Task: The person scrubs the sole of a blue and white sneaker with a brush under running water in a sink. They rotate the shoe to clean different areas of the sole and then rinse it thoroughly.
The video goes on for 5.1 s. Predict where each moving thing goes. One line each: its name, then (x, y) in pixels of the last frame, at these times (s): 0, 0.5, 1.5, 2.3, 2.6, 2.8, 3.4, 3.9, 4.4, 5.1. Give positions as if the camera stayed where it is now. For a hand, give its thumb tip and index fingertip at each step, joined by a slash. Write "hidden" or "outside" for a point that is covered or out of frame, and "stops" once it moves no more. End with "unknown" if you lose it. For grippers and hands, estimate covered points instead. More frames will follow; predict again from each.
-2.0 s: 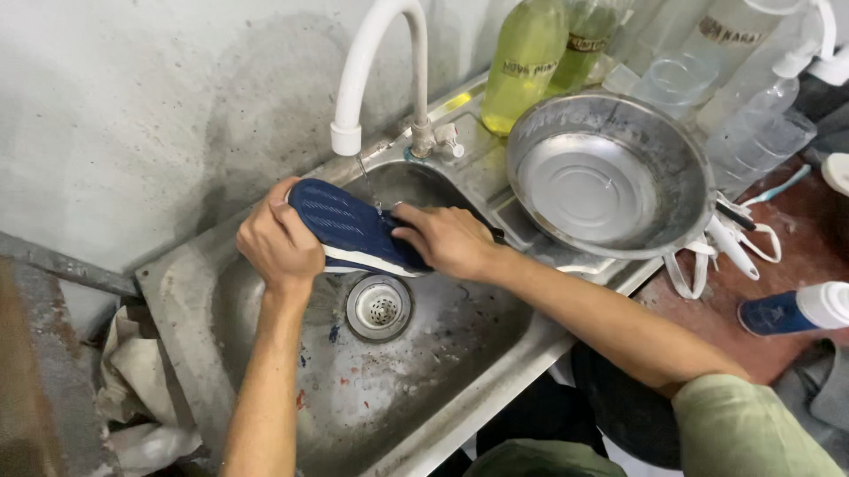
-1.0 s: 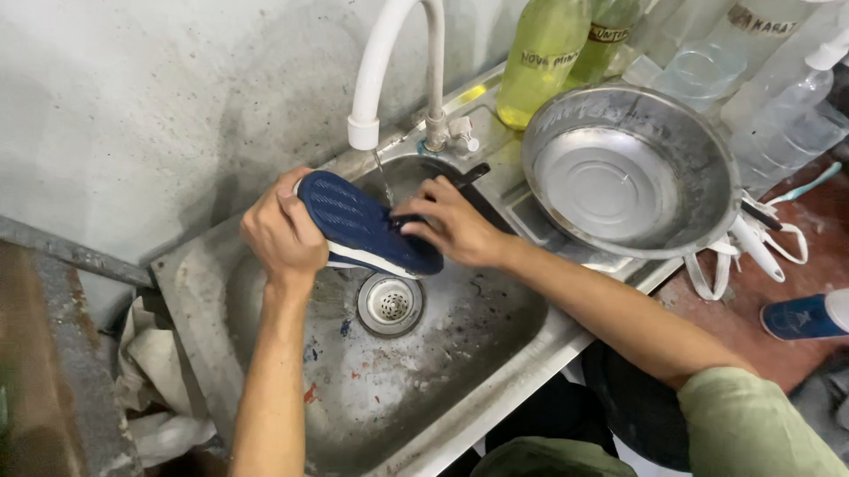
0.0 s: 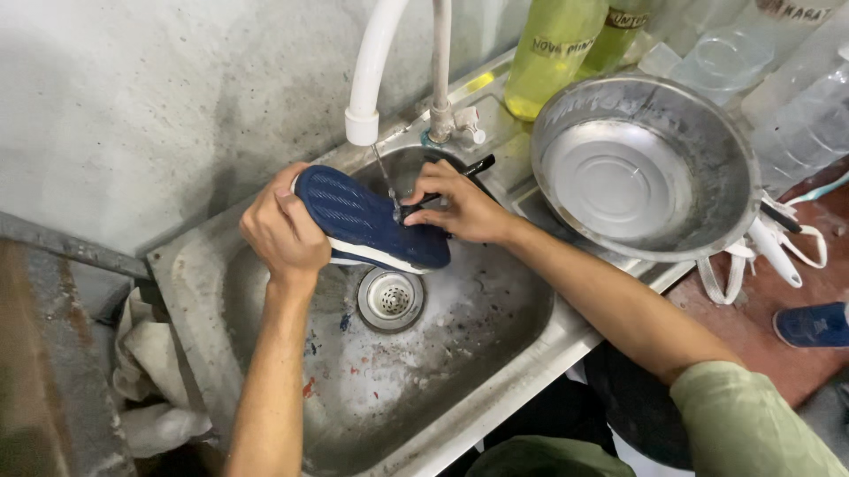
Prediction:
blue and white sneaker: (369, 223) (369, 223) (364, 222) (379, 225) stops
black scrub brush: (447, 186) (440, 192) (440, 203) (467, 166) (470, 163) (452, 175) (449, 180) (470, 175) (456, 190) (460, 189)
left hand: (285, 197)/(311, 175) (284, 200)/(312, 179) (285, 200)/(313, 180) (291, 199)/(323, 180) (293, 198)/(324, 178) (301, 198)/(331, 178) (307, 198)/(340, 179) (305, 198)/(335, 178) (305, 196)/(331, 175) (309, 194)/(332, 171)
right hand: (407, 231)/(410, 213) (404, 244)/(406, 226) (397, 269)/(397, 250) (414, 214)/(421, 202) (418, 212)/(424, 196) (407, 233)/(409, 219) (399, 204)/(406, 194) (413, 200)/(421, 192) (403, 214)/(415, 209) (407, 221)/(414, 214)

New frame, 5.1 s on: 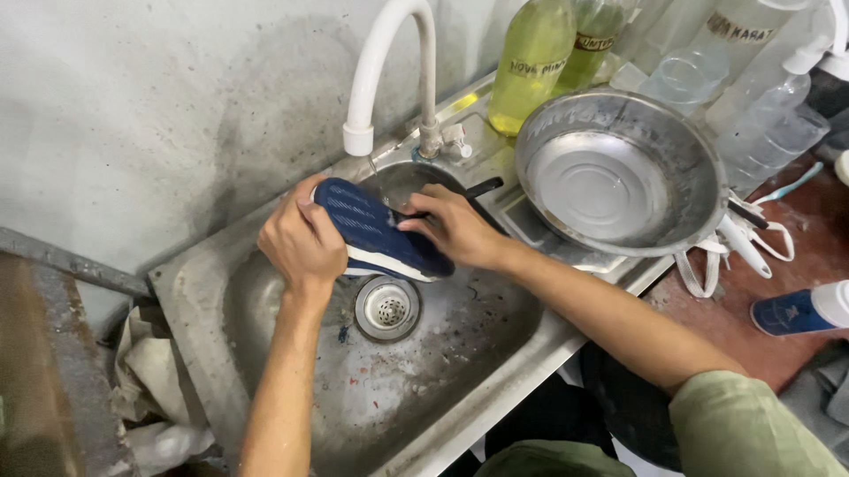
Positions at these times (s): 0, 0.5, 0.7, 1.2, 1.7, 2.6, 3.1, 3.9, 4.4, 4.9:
blue and white sneaker: (377, 235) (381, 235) (377, 235) (368, 234) (376, 234) (377, 234) (361, 229) (386, 236) (366, 232) (359, 228)
black scrub brush: (448, 201) (451, 191) (451, 199) (437, 200) (451, 190) (448, 202) (434, 195) (465, 182) (463, 181) (436, 199)
left hand: (306, 209)/(328, 187) (310, 208)/(332, 186) (303, 209)/(325, 188) (306, 209)/(330, 188) (299, 212)/(325, 192) (305, 209)/(329, 187) (305, 206)/(332, 187) (296, 216)/(338, 201) (282, 216)/(323, 198) (275, 207)/(306, 194)
right hand: (400, 232)/(406, 226) (403, 232)/(408, 220) (408, 237)/(413, 229) (383, 249)/(388, 238) (403, 238)/(408, 227) (403, 237)/(409, 230) (375, 242)/(379, 232) (414, 202)/(415, 185) (417, 202)/(417, 186) (391, 244)/(395, 236)

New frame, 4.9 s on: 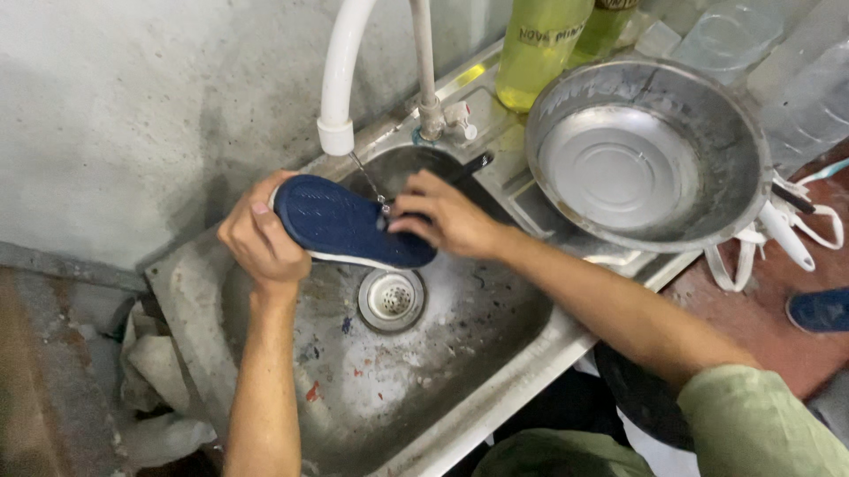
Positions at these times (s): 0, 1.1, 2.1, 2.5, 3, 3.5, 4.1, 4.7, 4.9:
blue and white sneaker: (353, 224) (364, 222) (366, 239) (394, 239) (394, 218) (389, 219) (373, 220) (335, 224) (299, 213)
black scrub brush: (438, 187) (448, 190) (467, 166) (461, 160) (469, 153) (467, 156) (457, 164) (451, 173) (448, 171)
left hand: (259, 207)/(295, 189) (288, 201)/(319, 177) (281, 213)/(335, 195) (322, 184)/(376, 185) (328, 140)/(384, 145) (331, 139)/(381, 144) (281, 143)/(345, 157) (225, 161)/(305, 163) (127, 164)/(236, 151)
right hand: (391, 237)/(395, 228) (394, 222)/(397, 212) (418, 187)/(415, 171) (418, 178)/(414, 160) (424, 166)/(421, 150) (423, 167)/(420, 150) (421, 173)/(423, 150) (409, 194)/(415, 165) (400, 205)/(408, 161)

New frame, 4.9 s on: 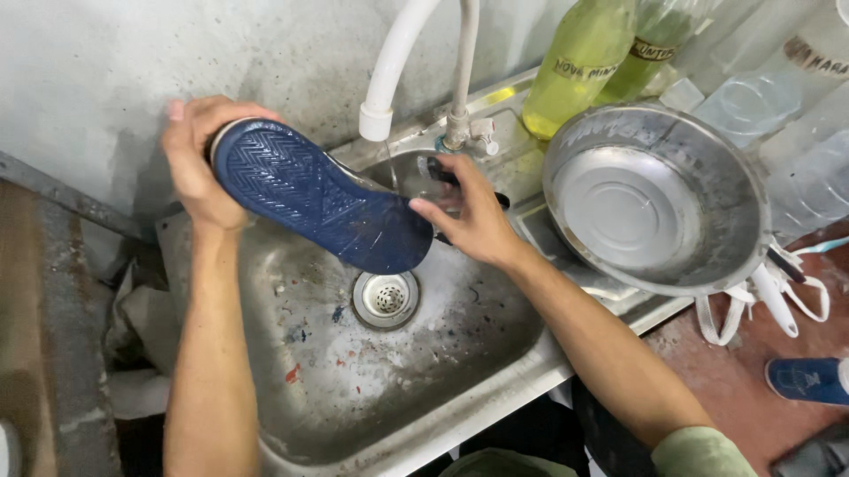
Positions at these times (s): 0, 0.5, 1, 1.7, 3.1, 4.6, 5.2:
blue and white sneaker: (321, 196) (386, 156) (395, 149) (376, 143) (384, 144) (401, 163) (404, 161)
black scrub brush: (467, 184) (457, 172) (452, 183) (498, 114) (454, 160) (464, 100) (483, 71)
left hand: (175, 120)/(274, 127) (252, 97)/(245, 57) (360, 160)/(404, 160) (345, 150)/(407, 151) (343, 162)/(383, 152) (363, 168)/(408, 166) (380, 163)/(423, 160)
right hand: (415, 208)/(430, 168) (430, 209)/(423, 192) (421, 191)/(435, 199) (442, 151)/(434, 123) (393, 196)/(393, 181) (406, 174)/(411, 163) (416, 134)/(423, 122)

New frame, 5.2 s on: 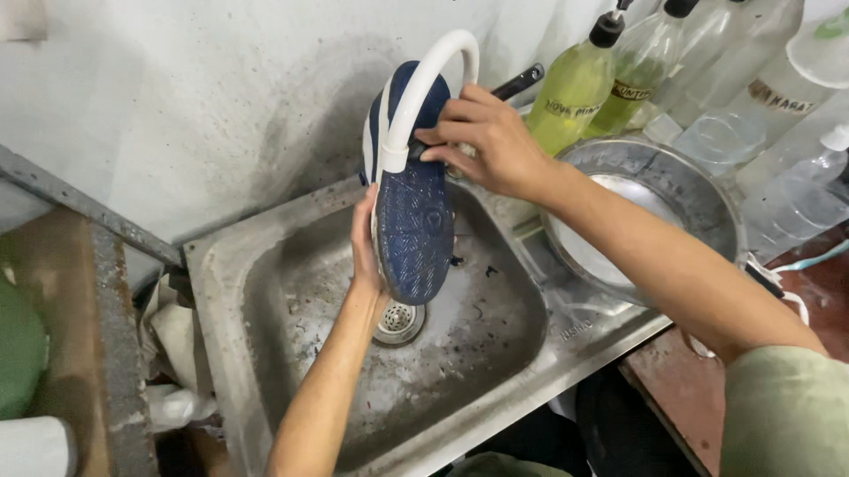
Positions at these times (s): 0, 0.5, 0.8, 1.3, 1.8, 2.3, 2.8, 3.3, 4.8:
blue and white sneaker: (409, 186) (385, 182) (394, 185) (378, 178) (342, 196) (350, 192) (385, 169) (397, 167) (373, 176)
black scrub brush: (478, 109) (463, 142) (467, 140) (428, 254) (456, 301) (468, 274) (450, 204) (457, 166) (432, 246)
left hand: (387, 188)/(425, 185) (352, 188)/(392, 187) (360, 198)/(398, 191) (346, 191)/(394, 190) (299, 228)/(316, 243) (314, 219)/(332, 228) (341, 189)/(373, 191) (360, 186)/(389, 189) (349, 197)/(385, 215)
right hand: (420, 162)/(426, 152) (409, 202)/(421, 194) (416, 192)/(424, 183) (391, 327)/(393, 315) (420, 356)/(413, 343) (428, 320)/(425, 307) (391, 256)/(398, 252) (393, 222)/(401, 220) (395, 309)/(400, 302)

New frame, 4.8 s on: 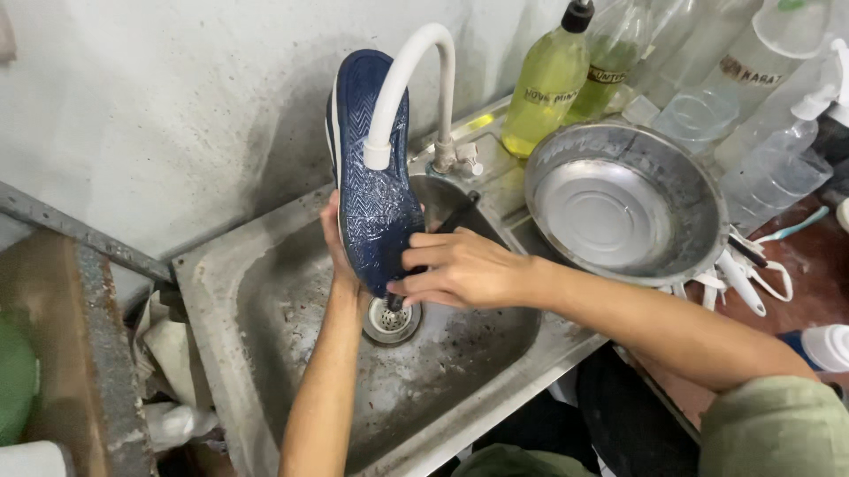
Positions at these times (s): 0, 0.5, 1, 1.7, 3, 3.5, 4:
blue and white sneaker: (374, 176) (392, 179) (399, 170) (393, 164) (389, 181) (391, 174) (388, 174)
black scrub brush: (434, 244) (501, 232) (484, 185) (473, 181) (444, 171) (495, 199) (528, 180)
left hand: (351, 197)/(387, 214) (339, 213)/(350, 236) (359, 196)/(382, 224) (353, 185)/(391, 186) (352, 204)/(385, 196) (353, 196)/(380, 215) (345, 181)/(398, 165)
right hand: (399, 307)/(404, 301) (450, 284)/(451, 273) (432, 213)/(426, 209) (417, 241)/(420, 229) (397, 238)/(398, 231) (443, 258)/(443, 246) (464, 231)/(469, 220)

